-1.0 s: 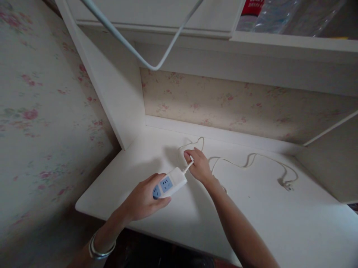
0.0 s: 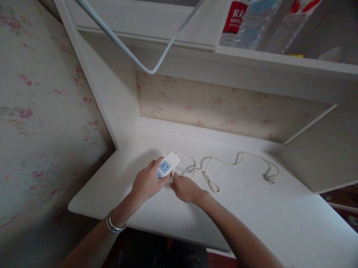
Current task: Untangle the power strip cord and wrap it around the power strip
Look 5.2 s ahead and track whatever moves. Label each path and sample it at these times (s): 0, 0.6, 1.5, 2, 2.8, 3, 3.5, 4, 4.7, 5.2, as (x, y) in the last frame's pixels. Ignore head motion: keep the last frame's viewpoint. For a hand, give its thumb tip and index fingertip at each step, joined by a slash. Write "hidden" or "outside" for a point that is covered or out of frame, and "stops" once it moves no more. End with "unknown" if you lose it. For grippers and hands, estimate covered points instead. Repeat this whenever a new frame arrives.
white power strip with blue sockets and cord: (163, 169) (168, 202) (163, 178) (169, 207) (161, 178) (163, 181) (176, 208) (172, 190) (184, 206) (175, 192)
left hand: (168, 176)/(165, 162) (166, 208)/(180, 189) (161, 182)/(167, 165) (165, 213)/(180, 200) (159, 182)/(167, 161) (160, 185)/(170, 164) (179, 226)/(189, 194) (182, 198)/(179, 171) (195, 223)/(190, 195) (188, 204)/(181, 181)
right hand: (172, 185)/(172, 179) (181, 169)/(188, 173) (178, 199)/(183, 202) (180, 176)/(189, 186) (182, 209)/(186, 214) (189, 203)/(198, 205) (191, 163)/(193, 177) unknown

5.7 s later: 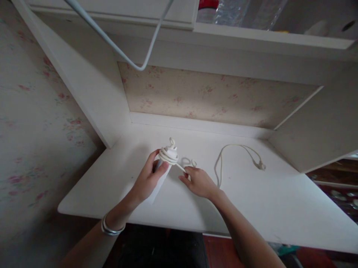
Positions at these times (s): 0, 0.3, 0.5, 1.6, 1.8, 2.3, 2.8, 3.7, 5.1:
white power strip with blue sockets and cord: (161, 171) (146, 165) (136, 154) (148, 170) (157, 184) (163, 197) (163, 211) (154, 162) (175, 210)
left hand: (166, 162)/(165, 151) (152, 158)/(149, 147) (145, 153)/(138, 144) (153, 173)/(152, 157) (162, 187)/(163, 169) (170, 209)/(169, 190) (165, 227)/(174, 196) (163, 165)/(155, 155) (183, 234)/(183, 202)
right hand: (182, 176)/(186, 179) (185, 175)/(182, 165) (188, 179)/(184, 170) (219, 167)/(222, 168) (216, 133)/(219, 142) (195, 128)/(202, 139) (198, 136)/(204, 146) (188, 202)/(196, 206) (188, 149)/(201, 162)

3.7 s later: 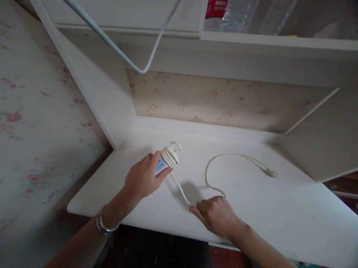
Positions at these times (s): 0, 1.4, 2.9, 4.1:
white power strip with blue sockets and cord: (159, 165) (181, 215) (174, 175) (177, 186)
left hand: (169, 169)/(161, 158) (189, 241)/(189, 207) (180, 179)/(174, 161) (187, 201)/(176, 178)
right hand: (194, 208)/(202, 212) (194, 153)/(207, 166) (189, 188)/(196, 194) (193, 177)/(198, 184)

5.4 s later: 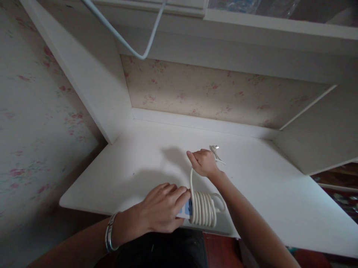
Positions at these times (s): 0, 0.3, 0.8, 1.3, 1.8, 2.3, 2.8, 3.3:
white power strip with blue sockets and cord: (185, 208) (178, 185) (175, 175) (182, 209) (164, 163) (179, 190) (180, 211) (182, 180)
left hand: (182, 215)/(189, 195) (176, 191)/(179, 173) (172, 179)/(174, 172) (180, 213)/(184, 199) (166, 170)/(163, 162) (176, 195)/(178, 188) (181, 221)/(184, 204) (185, 184)/(183, 165)
right hand: (188, 154)/(194, 164) (191, 169)/(195, 176) (186, 176)/(192, 184) (184, 159)/(189, 171) (185, 182)/(187, 190) (180, 196)/(188, 188) (186, 180)/(186, 191) (192, 186)/(186, 178)

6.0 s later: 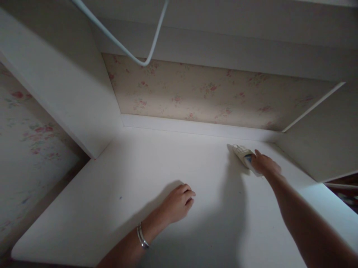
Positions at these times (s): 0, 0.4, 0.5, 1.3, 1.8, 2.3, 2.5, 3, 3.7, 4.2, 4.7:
white power strip with blue sockets and cord: (249, 159) (246, 160) (245, 160) hidden hidden (258, 164) (258, 165) (260, 167) (260, 165) (258, 165) (259, 172)
left hand: (193, 200)/(197, 200) (193, 201)/(197, 200) (193, 201)/(197, 201) (193, 202)/(196, 202) (193, 201)/(197, 202) (194, 201)/(197, 202) (194, 202)/(197, 203) (193, 202)/(197, 202) (193, 202)/(197, 203) (193, 202)/(196, 204) (184, 187)/(187, 190)
right hand: (252, 154)/(253, 151) (245, 158)/(246, 153) (241, 162)/(247, 152) unknown

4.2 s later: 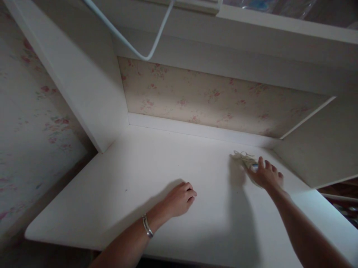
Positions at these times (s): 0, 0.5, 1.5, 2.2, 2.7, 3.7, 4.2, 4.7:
white power strip with blue sockets and cord: (256, 167) (257, 172) (257, 172) (257, 172) (257, 172) (240, 166) (232, 163) (175, 168)
left hand: (195, 198)/(197, 200) (187, 183)/(189, 186) (186, 185)/(190, 186) (186, 184)/(190, 185) (187, 184)/(190, 185) (190, 183)/(192, 184) (189, 180)/(191, 182) (179, 164)/(177, 159)
right hand: (247, 167)/(259, 157) (184, 172)/(182, 174) (185, 174)/(181, 177) stops

